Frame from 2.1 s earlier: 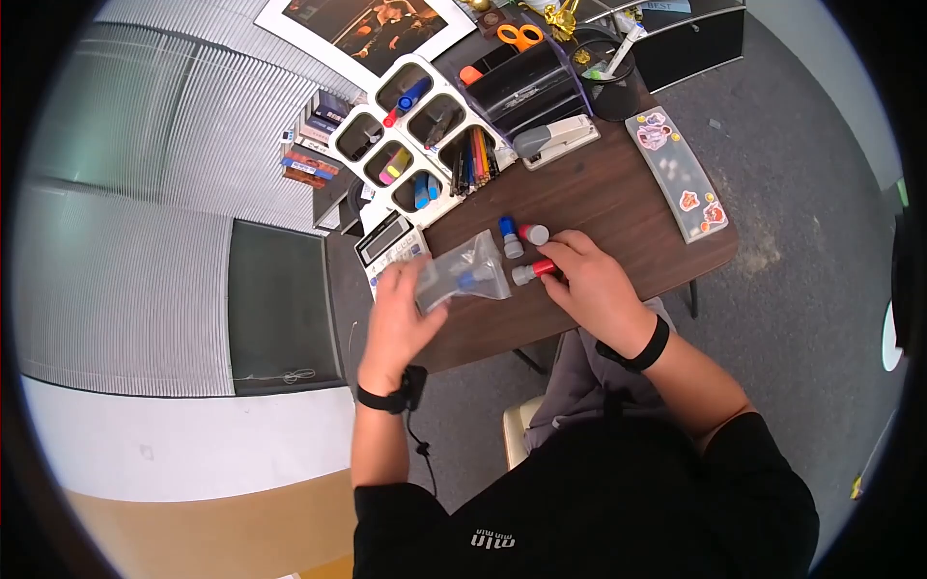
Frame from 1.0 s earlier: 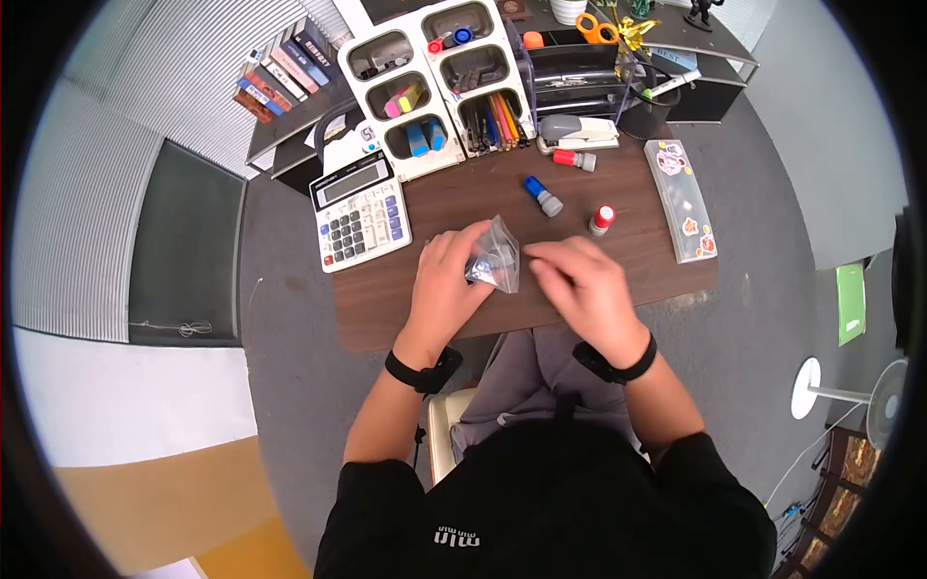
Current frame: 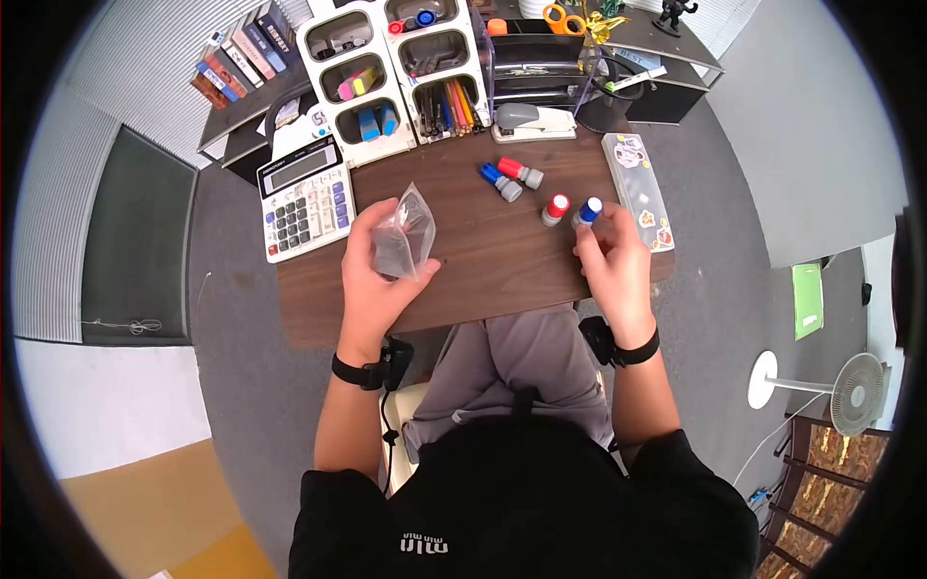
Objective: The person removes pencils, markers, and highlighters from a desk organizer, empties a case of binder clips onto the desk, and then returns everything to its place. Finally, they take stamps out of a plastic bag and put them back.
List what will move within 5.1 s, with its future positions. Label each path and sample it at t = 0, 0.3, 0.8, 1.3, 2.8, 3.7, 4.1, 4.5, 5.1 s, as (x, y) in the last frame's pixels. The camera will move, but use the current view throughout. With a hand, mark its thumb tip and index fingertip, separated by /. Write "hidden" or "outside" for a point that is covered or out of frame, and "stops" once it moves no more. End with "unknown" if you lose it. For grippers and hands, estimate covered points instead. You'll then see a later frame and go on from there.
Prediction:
clear zip plastic bag: (403, 236) (409, 230) (397, 229) (410, 234) (416, 225) (405, 274) (387, 272) (402, 277) (352, 269)
red and gray stamp: (520, 172) (520, 172) (520, 172) (520, 172) (520, 244) (471, 261) (399, 271) (402, 273) (385, 270)
blue and gray stamp: (500, 181) (500, 181) (467, 196) (482, 245) (475, 235) (475, 235) (475, 235) (493, 306) (376, 253)
left hand: (436, 264)/(391, 204) (437, 257)/(392, 197) (421, 252)/(374, 197) (437, 260)/(393, 199) (432, 251)/(400, 198) (425, 280)/(388, 249) (413, 276)/(361, 248) (424, 282)/(380, 251) (371, 264)/(314, 242)
right hand: (584, 231)/(595, 215) (577, 227)/(590, 204) (471, 255)/(474, 213) (489, 255)/(488, 224) (515, 257)/(525, 231) (461, 295)/(466, 253) (477, 257)/(484, 215) (474, 320)/(492, 272) (570, 220)/(581, 182)

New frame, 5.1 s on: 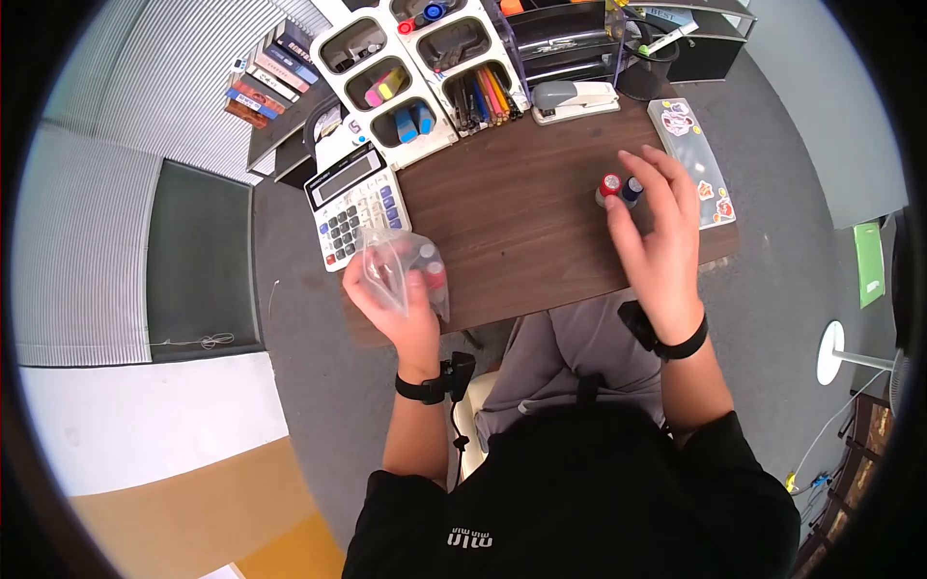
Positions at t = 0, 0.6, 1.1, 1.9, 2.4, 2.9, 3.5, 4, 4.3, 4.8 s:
clear zip plastic bag: (406, 274) (466, 273) (471, 267) (484, 262) (478, 260) (522, 253) (562, 233) (574, 219) (566, 244) (579, 248)
red and gray stamp: (608, 190) (558, 249) (474, 262) (490, 255) (495, 249) (535, 252) (560, 229) (569, 226) (575, 225) (576, 245)
red and gray stamp: (433, 275) (459, 277) (458, 278) (457, 279) (476, 279) (496, 279) (546, 274) (555, 276) (561, 276) (606, 279)
blue and gray stamp: (427, 255) (455, 260) hidden hidden hidden (506, 265) (551, 250) (562, 252) (569, 253) (588, 276)
blue and gray stamp: (632, 191) (632, 191) (632, 191) (630, 193) (460, 270) hidden hidden hidden (534, 239) (551, 282)
left hand: (423, 267)/(365, 251) (480, 275)/(442, 250) (484, 273)/(447, 245) (501, 278)/(462, 230) (493, 277)/(465, 229) (524, 285)/(501, 216) (575, 292)/(543, 202) (593, 301)/(581, 210) (549, 252)/(532, 196) (542, 208)/(556, 200)
right hand: (620, 202)/(627, 160) (556, 279)/(569, 234) (500, 288)/(498, 261) (625, 200)/(627, 171) (495, 278)/(494, 265) (568, 241)/(550, 223) (596, 227)/(605, 227) (599, 227)/(608, 222) (611, 234)/(612, 229) (612, 214)/(607, 196)

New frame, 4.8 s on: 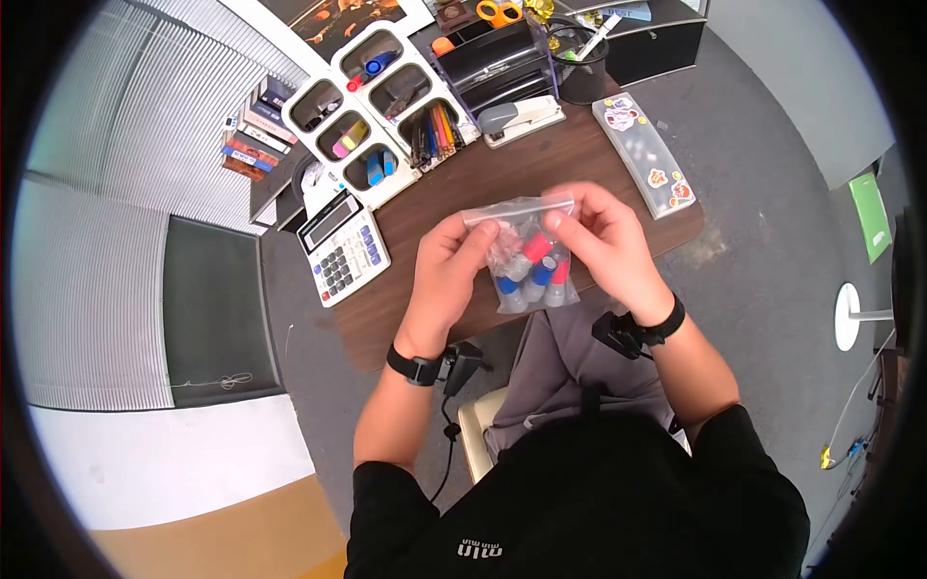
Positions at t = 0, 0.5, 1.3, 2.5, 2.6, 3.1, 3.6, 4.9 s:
clear zip plastic bag: (527, 256) (530, 246) (505, 264) (501, 261) (500, 257) (511, 245) (504, 243) (501, 249)
red and gray stamp: (530, 255) (534, 241) (512, 253) (506, 252) (506, 249) (517, 239) (509, 236) (504, 239)
red and gray stamp: (558, 281) (555, 276) (523, 285) (522, 283) (522, 281) (532, 272) (525, 268) (518, 274)
blue and gray stamp: (537, 281) (537, 271) (511, 280) (508, 278) (509, 275) (518, 267) (511, 263) (505, 268)
blue and gray stamp: (510, 292) (507, 276) (481, 289) (479, 289) (479, 286) (488, 274) (482, 274) (474, 276)
left hand: (487, 225)/(502, 216) (501, 202)/(511, 205) (506, 219)/(510, 216) (485, 216)/(486, 216) (481, 215)/(482, 215) (469, 201)/(472, 203) (467, 201)/(470, 204) (483, 205)/(488, 202)
right hand: (550, 219)/(545, 204) (552, 200)/(552, 205) (520, 219)/(522, 219) (529, 210)/(535, 211) (531, 208)/(537, 209) (545, 195)/(550, 200) (537, 200)/(539, 194) (531, 207)/(531, 204)

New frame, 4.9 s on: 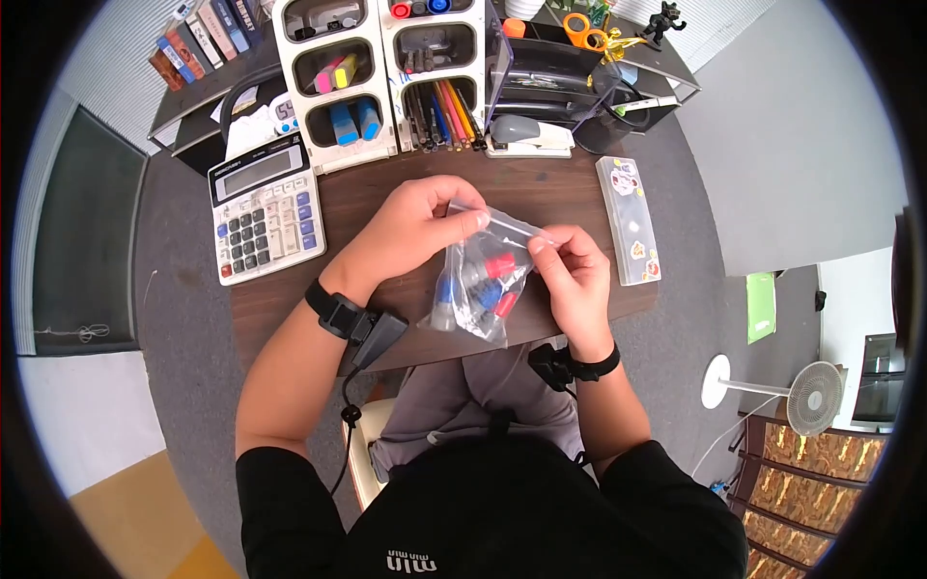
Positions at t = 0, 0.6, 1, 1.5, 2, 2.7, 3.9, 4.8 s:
clear zip plastic bag: (484, 278) (491, 231) (484, 236) (504, 247) (496, 228) (498, 249) (631, 204) (634, 207)
red and gray stamp: (491, 268) (497, 225) (488, 224) (507, 237) (508, 236) (509, 235) (639, 183) (637, 189)
blue and gray stamp: (484, 300) (498, 257) (495, 249) (522, 262) (521, 260) (521, 259) (650, 197) (648, 202)
blue and gray stamp: (445, 300) (458, 267) (464, 270) (497, 289) (496, 288) (494, 285) (625, 218) (631, 221)
left hand: (481, 223)/(482, 220) (456, 178)/(461, 182) (455, 187)/(453, 175) (457, 209)/(450, 205) (451, 187)/(447, 185) (446, 182)/(447, 184) (456, 187)/(455, 188) (388, 130)/(439, 143)
right hand: (533, 244)/(532, 240) (509, 254)/(549, 201) (473, 315)/(486, 253) (479, 317)/(516, 257) (454, 300)/(480, 226) (494, 313)/(502, 257) (607, 256)/(639, 208) (454, 196)/(427, 116)

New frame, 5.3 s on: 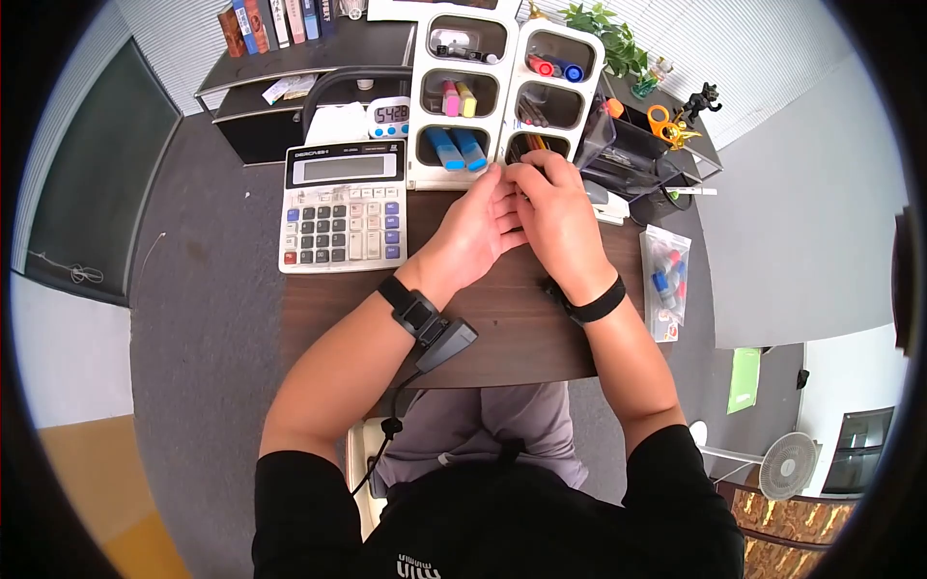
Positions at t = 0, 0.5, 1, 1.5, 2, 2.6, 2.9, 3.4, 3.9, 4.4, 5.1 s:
bunch of pencils: (532, 151) (552, 194) (511, 225) (510, 237) (507, 231) (495, 201) (480, 193) (483, 197) (491, 199) (470, 297) (469, 294)
yellow pencil: hidden (567, 186) (534, 220) (538, 240) (530, 237) hidden hidden hidden hidden (490, 299) (493, 280)
pink pencil: hidden (559, 189) (527, 217) hidden hidden hidden hidden hidden hidden (481, 302) (488, 289)
left hand: (492, 159)/(537, 178) (528, 180)/(566, 206) (557, 220)/(551, 225) (563, 254)/(546, 254) (555, 243)/(543, 252) (542, 228)/(529, 235) (533, 222)/(522, 226) (532, 232)/(511, 244) (532, 228)/(516, 241) (485, 286)/(505, 274) (479, 293)/(497, 267)
right hand: (524, 197)/(513, 175) (572, 261)/(562, 244) (551, 342)/(556, 325) (575, 319)/(578, 311) (585, 324)/(587, 315) (579, 330)/(574, 327) (576, 330)/(573, 327) (574, 331)/(573, 324) (574, 331)/(573, 326) (560, 330)/(563, 325) (519, 336)/(517, 304)

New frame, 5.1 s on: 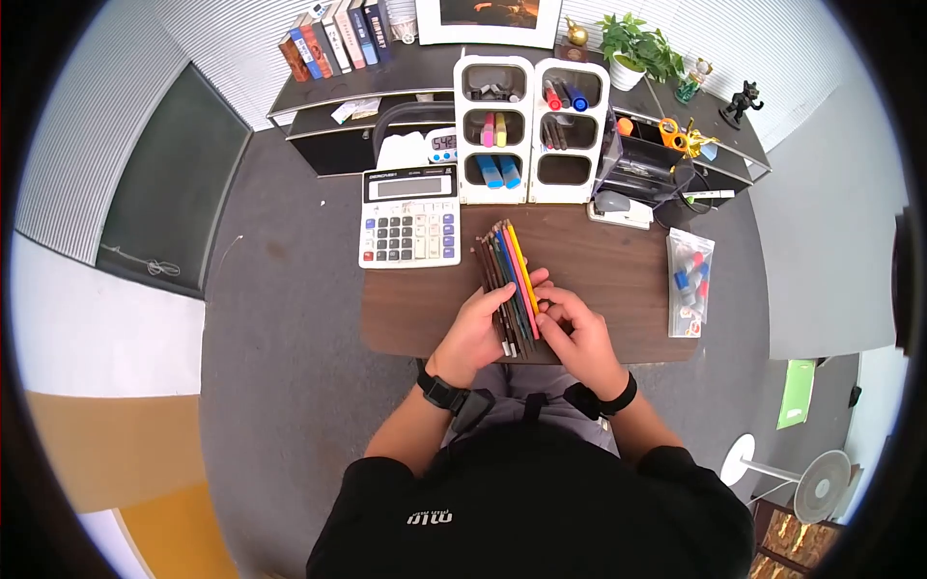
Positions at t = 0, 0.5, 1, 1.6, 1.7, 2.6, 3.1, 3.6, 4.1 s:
yellow pencil: (524, 275) (558, 196) (551, 183) stops
pink pencil: (521, 282) (521, 284) (521, 286) (518, 279) (517, 281) (566, 189) stops
dark gray pencil: hidden hidden hidden hidden hidden hidden hidden (519, 285) (568, 246)
right hand: (543, 319)/(541, 294) (573, 219)/(565, 204) (565, 199)/(555, 186) (533, 313)/(531, 295) (532, 313)/(530, 291) (579, 198)/(572, 191) (584, 219)/(580, 207) (535, 317)/(534, 296) (587, 295)/(584, 268)

